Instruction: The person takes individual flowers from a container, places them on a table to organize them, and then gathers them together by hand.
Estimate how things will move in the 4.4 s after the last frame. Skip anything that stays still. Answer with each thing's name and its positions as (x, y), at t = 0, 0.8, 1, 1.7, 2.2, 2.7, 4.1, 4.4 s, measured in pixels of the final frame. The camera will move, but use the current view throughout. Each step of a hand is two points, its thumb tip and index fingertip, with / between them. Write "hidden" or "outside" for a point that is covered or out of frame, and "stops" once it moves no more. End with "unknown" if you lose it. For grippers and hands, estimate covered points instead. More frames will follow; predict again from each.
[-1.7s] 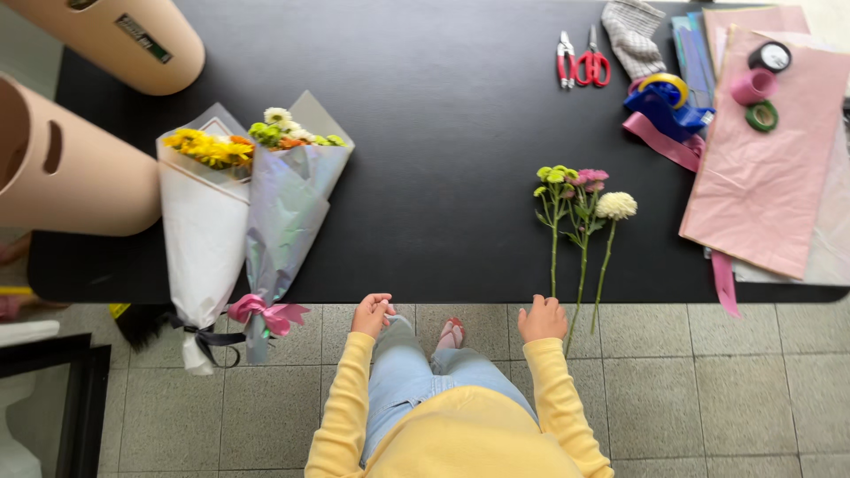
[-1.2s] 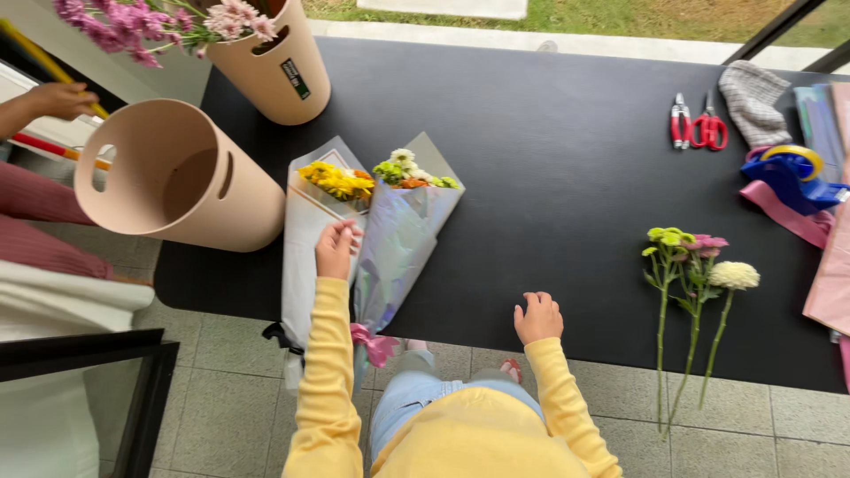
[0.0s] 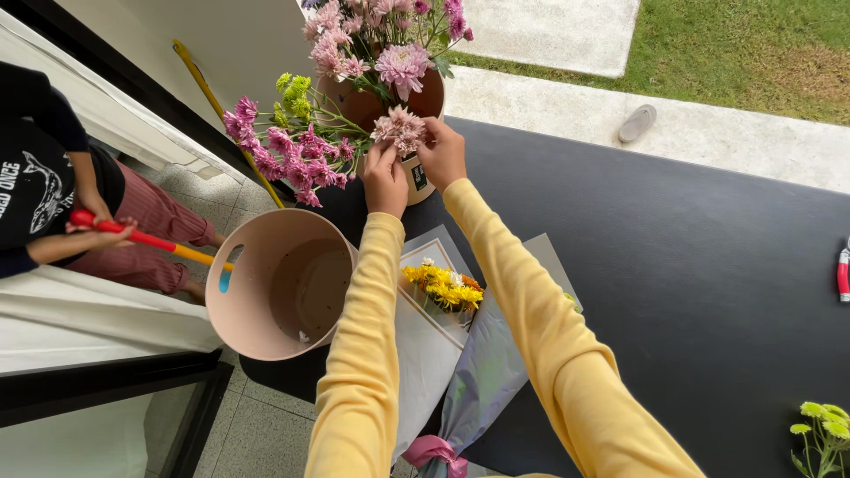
pale pink chrysanthemum stem: (398, 135) (502, 140) (527, 134) (832, 410) outside outside outside outside
left hand: (397, 158)/(402, 140) (466, 134)/(481, 116) (496, 127)/(507, 120) (825, 425)/(830, 425) outside outside outside outside
right hand: (417, 140)/(413, 123) (551, 157)/(558, 144) (584, 235)/(608, 203) outside outside outside outside outside

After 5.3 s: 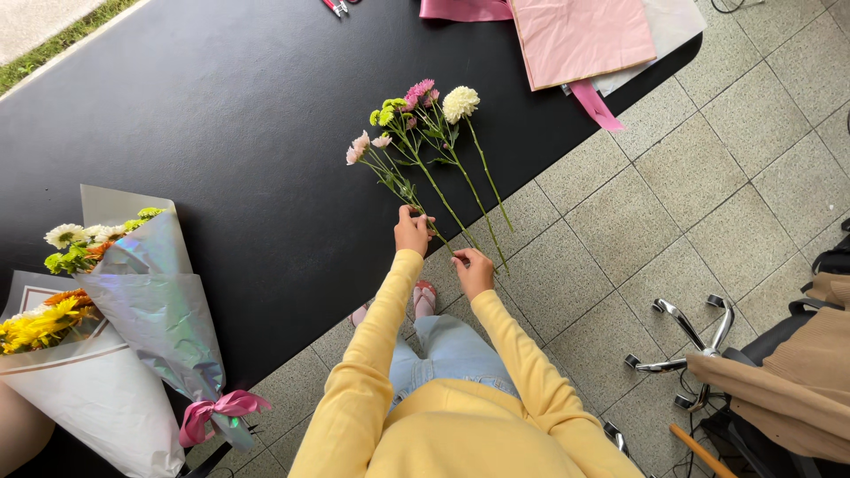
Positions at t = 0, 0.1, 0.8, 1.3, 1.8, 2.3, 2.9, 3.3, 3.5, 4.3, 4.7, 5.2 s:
beige bin of flowers with black label: outside outside outside outside outside outside outside outside outside (26, 102) (99, 45) (78, 35)
bushy magenta chrysanthemum stem: hidden hidden hidden hidden hidden outside outside outside outside outside outside (128, 59)
left hand: (424, 216)/(417, 211) (426, 215)/(417, 209) (422, 224)/(415, 213) (394, 343)/(392, 345) (345, 364)/(342, 365) (221, 327)/(245, 315) outside outside outside (16, 131)/(30, 137) (132, 67)/(142, 72) (119, 104)/(79, 96)
right hand: (453, 259)/(454, 254) (454, 256)/(455, 251) (451, 258)/(458, 251) (457, 334)/(465, 332) (434, 324)/(451, 317) (362, 322)/(381, 317) (165, 254)/(166, 242) (113, 235)/(110, 230) (120, 208)/(112, 204) (138, 159)/(129, 154) (33, 68)/outside (121, 46)/(109, 40)

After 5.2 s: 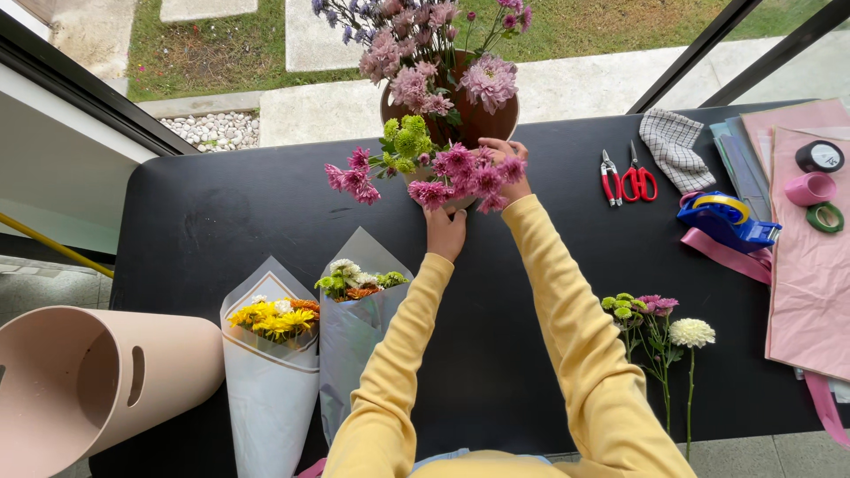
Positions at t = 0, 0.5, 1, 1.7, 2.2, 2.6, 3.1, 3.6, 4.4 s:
bushy magenta chrysanthemum stem: (467, 170) (552, 160) (521, 145) (379, 173) (304, 208) (387, 320) (446, 403) (453, 413) (454, 414)
left hand: (465, 210)/(438, 188) (466, 172)/(473, 147) (472, 152)/(478, 144) (446, 169)/(437, 163) (378, 225)/(370, 225) (447, 356)/(439, 354) (492, 445)/(485, 437) (504, 458)/(496, 451) (501, 452)/(490, 448)
right hand: (477, 166)/(473, 159) (515, 159)/(511, 141) (529, 158)/(532, 125) (570, 220)/(575, 192) (616, 323)/(622, 301) (615, 440)/(614, 427) outside outside outside

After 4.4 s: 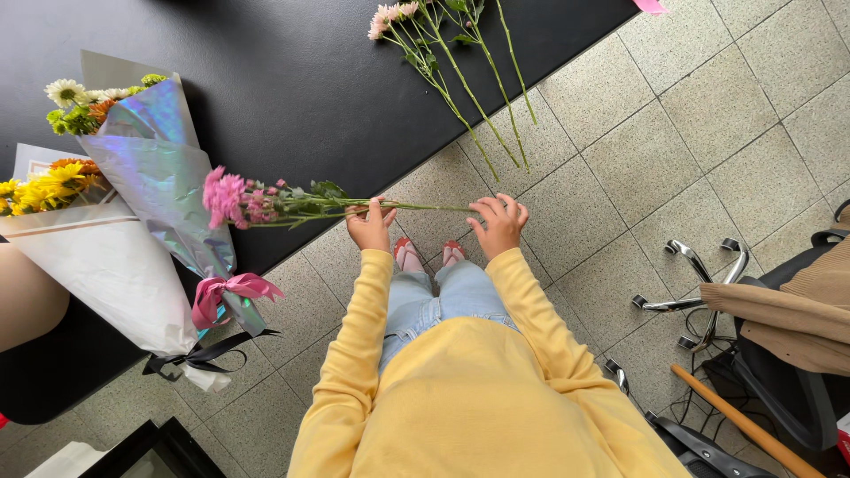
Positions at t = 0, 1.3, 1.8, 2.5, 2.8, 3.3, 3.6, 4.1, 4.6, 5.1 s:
bushy magenta chrysanthemum stem: (339, 204) (337, 186) (334, 181) (388, 134) (439, 70) (470, 43) (471, 46) (460, 24) stops
left hand: (375, 199)/(364, 202) (384, 185)/(384, 181) (383, 181)/(380, 176) (437, 168)/(435, 166) (480, 126)/(473, 127) (459, 117)/(468, 82) (458, 112)/(463, 82) (396, 81)/(378, 45) (91, 19)/outside outside
right hand: (467, 217)/(469, 206) (500, 205)/(499, 204) (495, 203)/(493, 204) (473, 206)/(473, 194) (499, 169)/(499, 164) (510, 130)/(512, 124) (509, 136)/(513, 131) (505, 94)/(508, 79) outside outside

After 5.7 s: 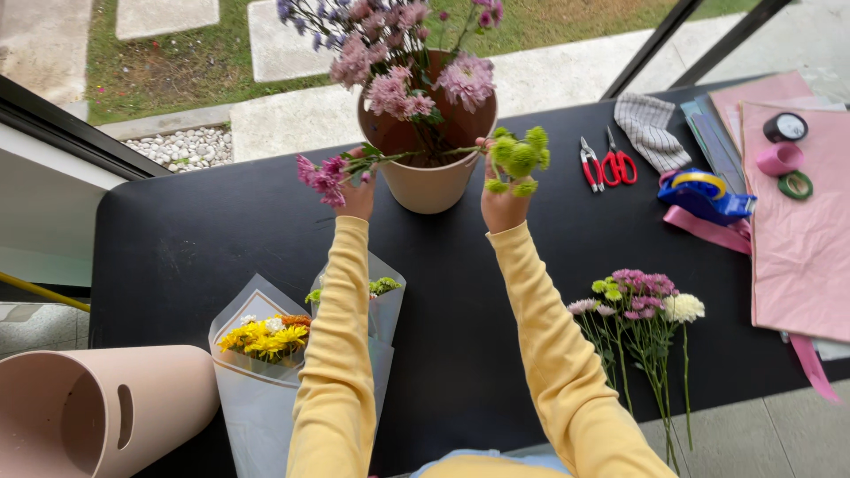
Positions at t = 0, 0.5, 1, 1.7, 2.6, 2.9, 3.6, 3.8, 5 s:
green button chrysanthemum stem: (485, 151) (536, 150) (610, 180) (614, 196) (795, 357) outside outside outside outside
left hand: (377, 164)/(365, 151) (391, 184)/(354, 168) (386, 203)/(347, 183) (386, 217)/(371, 193) (486, 246)/(488, 224) (625, 389)/(645, 382) (545, 440)/(541, 432) (518, 453)/(521, 447) (518, 466)/(521, 463)
right hand: (491, 153)/(488, 147) (538, 155)/(534, 147) (636, 196)/(638, 187) (643, 217)/(646, 207) (837, 388)/(842, 385) outside outside outside outside

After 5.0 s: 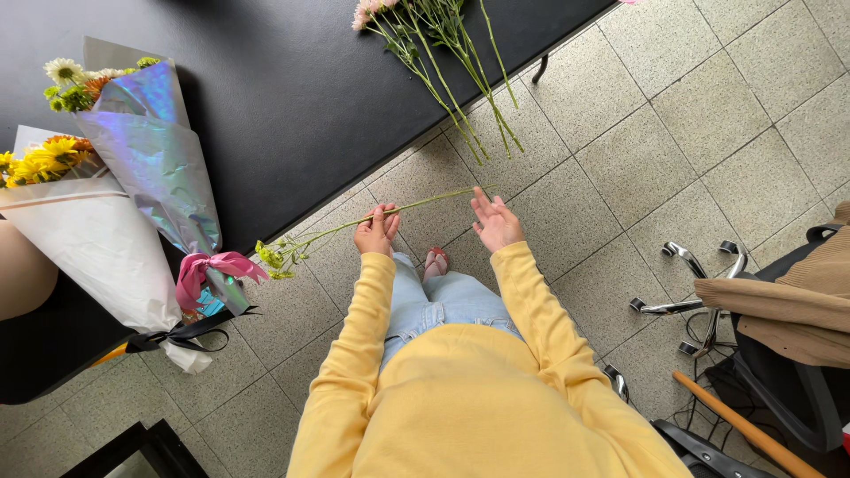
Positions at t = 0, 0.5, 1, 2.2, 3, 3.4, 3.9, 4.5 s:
green button chrysanthemum stem: (368, 219) (369, 215) (368, 211) (399, 76) (425, 53) (419, 39) stops
left hand: (379, 208)/(383, 205) (375, 204)/(379, 204) (376, 200)/(379, 201) (430, 111)/(427, 115) (420, 120)/(431, 84) (375, 96)/(353, 52) outside outside
right hand: (490, 203)/(497, 194) (492, 199)/(493, 191) (492, 199)/(498, 190) (446, 153)/(447, 147) (470, 136)/(473, 131) (475, 125)/(479, 119) outside outside

